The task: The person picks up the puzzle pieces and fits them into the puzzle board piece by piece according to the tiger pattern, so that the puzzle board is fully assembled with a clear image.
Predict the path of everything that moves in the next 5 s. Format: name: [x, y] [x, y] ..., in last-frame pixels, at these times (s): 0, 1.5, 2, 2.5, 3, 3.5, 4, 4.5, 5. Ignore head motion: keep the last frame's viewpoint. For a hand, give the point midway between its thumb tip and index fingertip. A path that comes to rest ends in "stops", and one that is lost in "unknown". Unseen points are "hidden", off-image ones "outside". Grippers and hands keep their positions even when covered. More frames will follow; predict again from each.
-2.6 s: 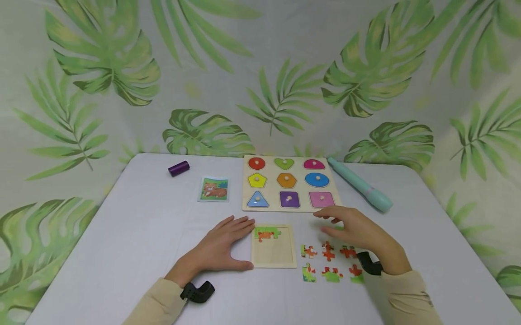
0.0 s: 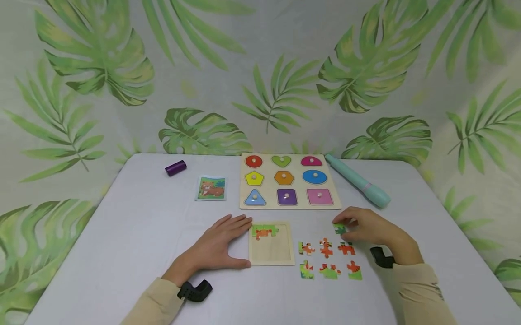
green tree puzzle piece: [339, 229] [335, 226] [331, 224] [321, 219] [310, 217] [301, 219] [295, 223] [288, 227] [284, 230]
right hand: [339, 229] [335, 226] [332, 224] [322, 220] [310, 218] [302, 221] [295, 225] [288, 228] [286, 231]

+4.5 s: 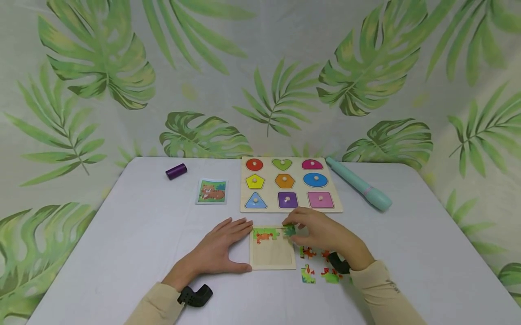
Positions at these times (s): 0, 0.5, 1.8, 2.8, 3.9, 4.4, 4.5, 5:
right hand: [289, 232] [286, 235] [283, 241] [292, 237] [307, 249] stops

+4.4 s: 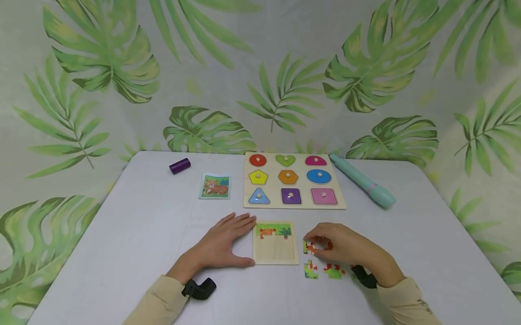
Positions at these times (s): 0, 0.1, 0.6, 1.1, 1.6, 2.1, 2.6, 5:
tiger cheek edge puzzle piece: [310, 247] [310, 247] [310, 247] [310, 247] [310, 247] [309, 246] [308, 245] [269, 238]
right hand: [312, 247] [312, 247] [311, 249] [310, 247] [311, 247] [311, 247] [310, 245] [271, 238]

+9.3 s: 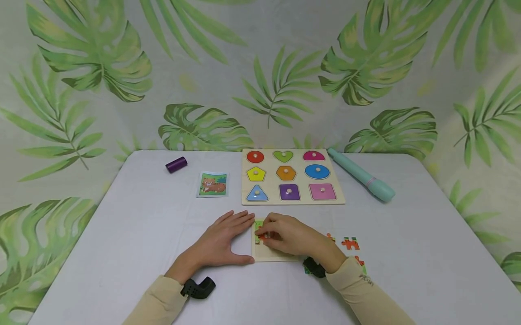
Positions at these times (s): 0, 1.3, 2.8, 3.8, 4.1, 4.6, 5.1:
right hand: [263, 239] [271, 236] [307, 234] [326, 237] [329, 239] [329, 240] [329, 243]

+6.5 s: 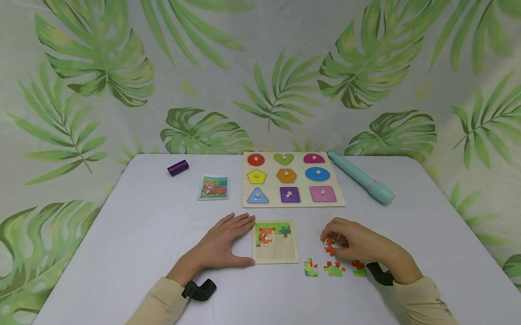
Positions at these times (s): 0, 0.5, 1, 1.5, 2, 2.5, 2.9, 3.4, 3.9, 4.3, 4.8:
orange cross-shaped tiger puzzle piece: [330, 246] [329, 246] [326, 245] [320, 241] [308, 234] [297, 230] [291, 233] [284, 238] [280, 239] [277, 241] [274, 241]
right hand: [331, 245] [330, 245] [327, 243] [321, 240] [310, 234] [299, 230] [293, 232] [286, 237] [283, 236] [280, 238] [277, 239]

